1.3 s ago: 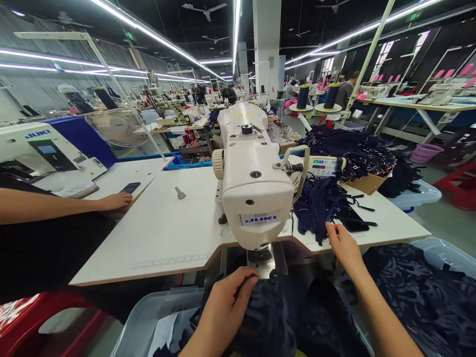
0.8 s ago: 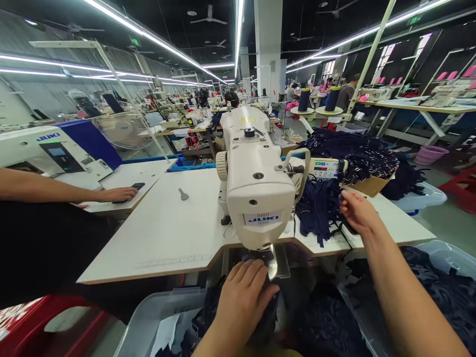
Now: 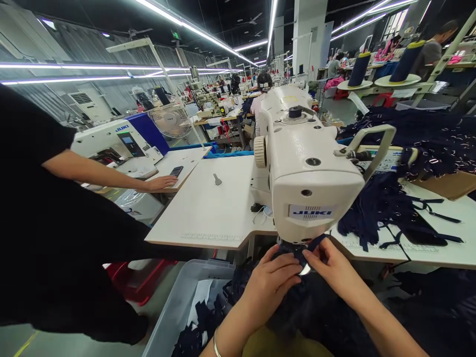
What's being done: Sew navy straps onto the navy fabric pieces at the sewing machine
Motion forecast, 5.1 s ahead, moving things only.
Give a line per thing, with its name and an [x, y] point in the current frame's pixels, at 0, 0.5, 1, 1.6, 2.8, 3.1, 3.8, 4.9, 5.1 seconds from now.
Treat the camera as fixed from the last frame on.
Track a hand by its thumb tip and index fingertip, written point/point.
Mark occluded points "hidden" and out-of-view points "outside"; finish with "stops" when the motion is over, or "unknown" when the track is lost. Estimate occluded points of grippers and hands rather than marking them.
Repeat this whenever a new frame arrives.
navy patterned fabric piece: [301, 297] [304, 297] [305, 296] [305, 297] [315, 301] [316, 303] [323, 298] [318, 292] [322, 295]
left hand: [301, 279]/[306, 269] [301, 274]/[305, 265] [303, 277]/[305, 267] [300, 276]/[307, 266] [309, 272]/[303, 254] [310, 274]/[304, 255] [309, 267]/[302, 250] [312, 273]/[300, 250] [312, 277]/[302, 252]
right hand: [303, 250]/[305, 247] [305, 247]/[304, 243] [305, 247]/[304, 242] [307, 241]/[304, 239] [302, 236]/[294, 234] [301, 236]/[293, 229] [302, 233]/[296, 230] unknown

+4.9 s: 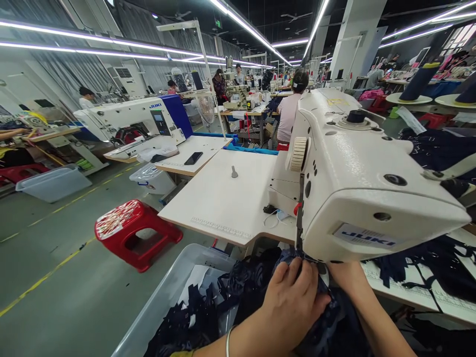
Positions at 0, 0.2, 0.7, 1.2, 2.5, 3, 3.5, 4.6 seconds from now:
navy patterned fabric piece: [335, 319] [336, 323] [337, 326] [338, 318] [336, 311] [337, 313] [314, 324] [328, 313]

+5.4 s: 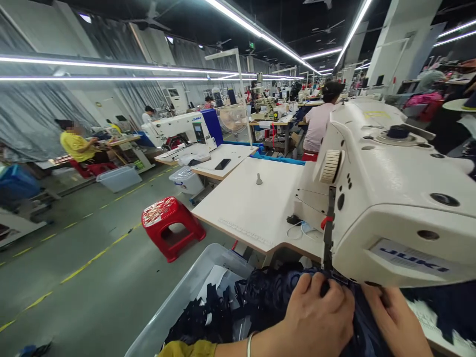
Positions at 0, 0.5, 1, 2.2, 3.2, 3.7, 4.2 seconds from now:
navy patterned fabric piece: [361, 325] [369, 320] [375, 343] [347, 302] [342, 292] stops
left hand: [351, 312]/[350, 290] [360, 330]/[349, 292] [329, 314]/[335, 281] [331, 312]/[347, 300] [332, 308]/[346, 294] stops

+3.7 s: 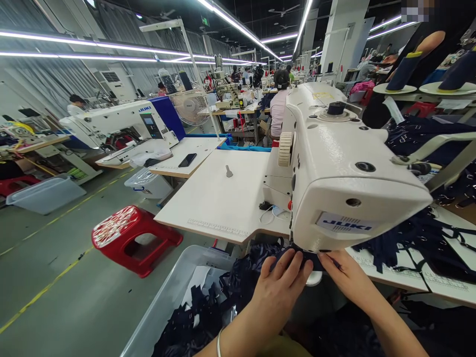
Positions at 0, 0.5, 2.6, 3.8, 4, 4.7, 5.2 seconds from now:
navy patterned fabric piece: [306, 263] [306, 263] [339, 322] [309, 323] [315, 331] [314, 325] [317, 330]
left hand: [299, 280]/[311, 265] [299, 282]/[311, 265] [233, 278]/[212, 284] [265, 249]/[261, 247] [309, 281]/[310, 290] [300, 290]/[309, 293] [305, 299]/[312, 303]

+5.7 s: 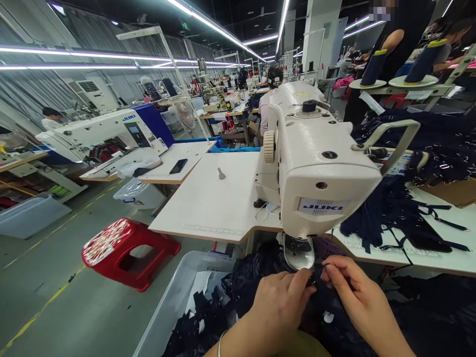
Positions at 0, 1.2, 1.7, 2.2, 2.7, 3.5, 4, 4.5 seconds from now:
navy patterned fabric piece: [318, 307] [320, 301] [321, 307] [324, 319] [325, 319] [326, 300] [322, 322] [324, 325]
navy strap with metal slider: hidden hidden [330, 295] [345, 300] [341, 301] [326, 304] [345, 303] [357, 314]
left hand: [311, 287]/[311, 279] [318, 306]/[314, 305] [316, 314]/[322, 307] [316, 305]/[318, 300] [326, 324]/[326, 322] [317, 303]/[323, 301] [314, 292]/[316, 294] [314, 297]/[316, 295]
right hand: [326, 271]/[319, 270] [324, 300]/[316, 302] [337, 289]/[317, 287] [326, 300]/[330, 303] [346, 301]/[333, 285] [330, 310]/[315, 307] [317, 296]/[322, 287] [329, 300]/[328, 306]

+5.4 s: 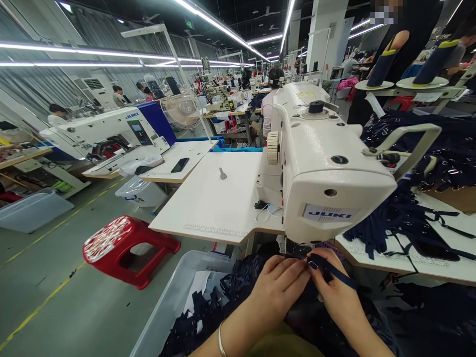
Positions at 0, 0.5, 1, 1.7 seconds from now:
navy patterned fabric piece: [309, 302] [315, 292] [316, 289] [307, 274]
left hand: [298, 282]/[311, 269] [301, 284]/[312, 275] [312, 281]/[315, 265] [314, 274]/[310, 253]
right hand: [311, 260]/[308, 255] [318, 247]/[316, 253] [314, 237]/[309, 238] [309, 230]/[302, 233]

